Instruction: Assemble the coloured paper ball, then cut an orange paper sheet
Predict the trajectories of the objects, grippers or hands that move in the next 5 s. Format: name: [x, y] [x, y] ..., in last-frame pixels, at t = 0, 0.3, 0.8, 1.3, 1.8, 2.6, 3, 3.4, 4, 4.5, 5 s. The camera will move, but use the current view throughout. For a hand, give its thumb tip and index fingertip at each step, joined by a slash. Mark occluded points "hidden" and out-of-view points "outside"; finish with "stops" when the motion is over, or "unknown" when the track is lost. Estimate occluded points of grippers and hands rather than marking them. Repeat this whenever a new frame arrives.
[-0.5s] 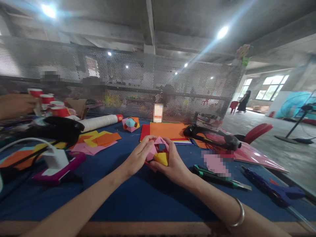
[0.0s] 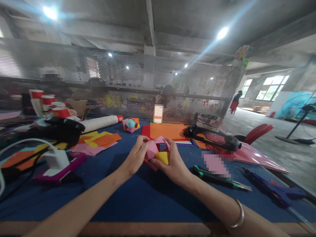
left hand: [150, 139]/[150, 143] [153, 142]/[156, 139] [156, 144]/[154, 135] [152, 141]/[156, 137] [155, 143]/[149, 135] [159, 150]/[156, 139] [157, 145]/[155, 135] [157, 145]/[156, 141] [157, 148]/[157, 142] stops
right hand: [153, 160]/[163, 139] [157, 154]/[169, 137] [152, 160]/[167, 137] [154, 156]/[165, 136] [151, 162]/[164, 138] [161, 149]/[165, 136] [164, 149]/[163, 141] stops

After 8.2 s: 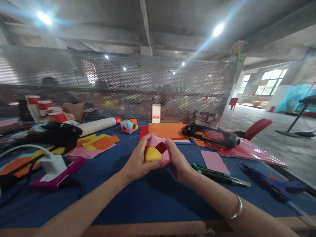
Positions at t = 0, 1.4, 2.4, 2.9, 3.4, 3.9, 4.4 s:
pink, yellow and orange paper ball: [157, 150] [159, 150] [162, 143] [162, 153] [159, 152] [161, 153] [160, 151]
left hand: [163, 160]/[153, 135] [165, 167]/[154, 133] [156, 143]/[153, 135] [162, 156]/[162, 140] [155, 149]/[159, 137] [156, 151]/[165, 143] [153, 146]/[159, 133]
right hand: [166, 139]/[159, 143] [164, 138]/[157, 143] [170, 136]/[171, 134] [173, 132]/[166, 134] [171, 137]/[167, 134] [169, 137]/[167, 132] [166, 138]/[166, 131]

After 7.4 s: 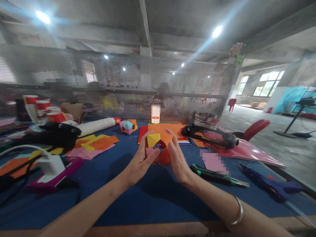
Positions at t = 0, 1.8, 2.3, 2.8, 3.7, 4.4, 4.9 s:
left hand: [158, 147]/[154, 131] [156, 150]/[158, 147] [158, 158]/[156, 165] [159, 161]/[159, 163] [148, 136]/[157, 139] [157, 150]/[153, 130] [161, 155]/[155, 135]

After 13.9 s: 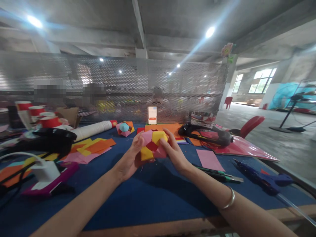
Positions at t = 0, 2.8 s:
pink, yellow and orange paper ball: [153, 145] [154, 152]
left hand: [142, 135]/[149, 132] [154, 144]/[153, 140]
right hand: [161, 138]/[162, 128] [158, 141]/[158, 139]

